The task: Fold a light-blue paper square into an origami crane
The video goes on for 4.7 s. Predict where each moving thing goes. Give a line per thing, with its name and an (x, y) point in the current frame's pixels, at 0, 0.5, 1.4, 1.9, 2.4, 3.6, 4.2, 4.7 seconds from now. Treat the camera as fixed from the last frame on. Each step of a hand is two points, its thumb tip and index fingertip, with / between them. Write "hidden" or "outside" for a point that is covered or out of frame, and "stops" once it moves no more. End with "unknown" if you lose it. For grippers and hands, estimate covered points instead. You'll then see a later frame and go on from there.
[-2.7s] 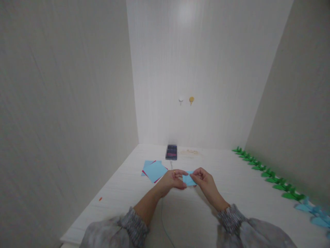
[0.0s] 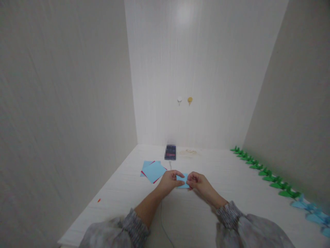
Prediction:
left hand: (187, 183)/(184, 178) (186, 185)/(185, 179) (184, 182)/(185, 179) (186, 183)/(186, 176) (187, 184)/(185, 176) (187, 192)/(182, 175) stops
right hand: (186, 181)/(189, 182) (186, 183)/(189, 183) (188, 180)/(189, 183) (188, 178)/(190, 175) (186, 180)/(189, 174) (189, 179)/(191, 174) (189, 178)/(192, 173) (190, 177)/(193, 172)

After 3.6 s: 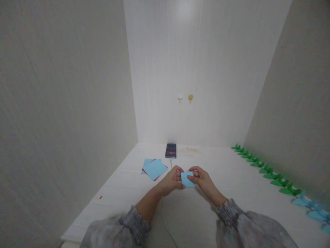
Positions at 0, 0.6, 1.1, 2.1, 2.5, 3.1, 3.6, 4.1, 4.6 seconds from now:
left hand: (187, 189)/(182, 172) (188, 189)/(182, 173) (188, 188)/(183, 174) (188, 191)/(184, 175) (185, 179)/(184, 177) (184, 176)/(182, 175) (184, 176)/(182, 173) stops
right hand: (189, 176)/(191, 171) (189, 175)/(192, 170) (190, 175)/(193, 169) (189, 177)/(192, 170) (186, 179)/(188, 174) (188, 176)/(189, 178) (189, 176)/(188, 177) stops

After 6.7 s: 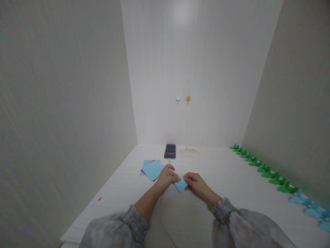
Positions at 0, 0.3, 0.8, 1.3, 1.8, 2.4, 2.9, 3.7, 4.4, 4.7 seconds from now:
left hand: (181, 180)/(175, 170) (182, 178)/(177, 171) (181, 177)/(176, 170) (181, 178)/(177, 170) (183, 179)/(182, 174) (182, 173)/(179, 177) (181, 172)/(178, 176) (176, 178)/(181, 171) (179, 176)/(181, 171) (181, 174)/(182, 171)
right hand: (183, 178)/(184, 183) (184, 179)/(184, 184) (185, 176)/(187, 181) (184, 177)/(186, 182) (185, 174)/(184, 176) (184, 176)/(185, 178) (185, 179)/(182, 173) (188, 184)/(182, 179) (184, 185)/(182, 181) (184, 184)/(183, 181)

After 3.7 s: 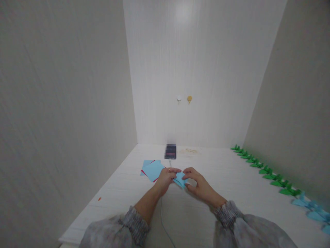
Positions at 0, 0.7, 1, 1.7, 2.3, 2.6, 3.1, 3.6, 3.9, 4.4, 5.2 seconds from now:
light-blue folded origami paper: (180, 180) (180, 179) (181, 180) (182, 180) (181, 178) (181, 179) (182, 180) (183, 181) (183, 181) (184, 183) (185, 184)
left hand: (177, 178)/(182, 172) (180, 177)/(182, 171) (182, 175)/(183, 172) (182, 179)/(182, 172) (181, 176)/(182, 171) (181, 176)/(182, 173) (182, 178)/(183, 173) (185, 178)/(188, 180) (185, 181)/(187, 180) (186, 189)/(188, 179) (187, 191)/(192, 184)

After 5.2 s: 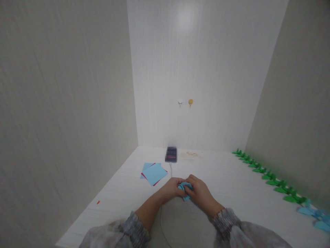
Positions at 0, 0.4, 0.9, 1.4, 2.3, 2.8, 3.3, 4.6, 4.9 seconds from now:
left hand: (187, 196)/(192, 188) (186, 197)/(191, 190) (184, 177)/(189, 184) (187, 183)/(188, 188) (187, 188)/(189, 190) (186, 191)/(189, 191) stops
right hand: (187, 187)/(185, 187) (188, 185)/(187, 186) (188, 183)/(188, 183) (188, 182)/(190, 183) (188, 178)/(187, 180) (190, 179)/(188, 179) (191, 177)/(188, 179) (188, 180)/(187, 184) (189, 178)/(187, 184)

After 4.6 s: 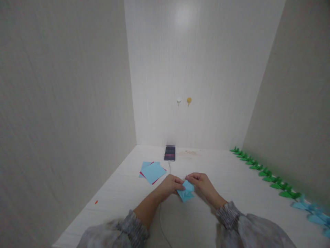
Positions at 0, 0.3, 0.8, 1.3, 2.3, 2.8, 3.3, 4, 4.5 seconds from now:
light-blue folded origami paper: (186, 191) (186, 191) (186, 192) (186, 192) (186, 193) (186, 192) (182, 182) (180, 179) (179, 176)
left hand: (185, 190)/(187, 189) (186, 190)/(188, 189) (185, 190)/(187, 190) (187, 185)/(187, 191) (187, 186)/(187, 191) (187, 191)/(187, 191) (183, 177)/(180, 178) (182, 176)/(181, 176) (181, 169)/(179, 174)
right hand: (187, 177)/(186, 182) (188, 175)/(186, 181) (185, 179)/(186, 183) (187, 177)/(188, 185) (185, 183)/(186, 185) (189, 177)/(187, 182) (186, 178)/(185, 180) (185, 179)/(184, 179) (183, 181)/(180, 170)

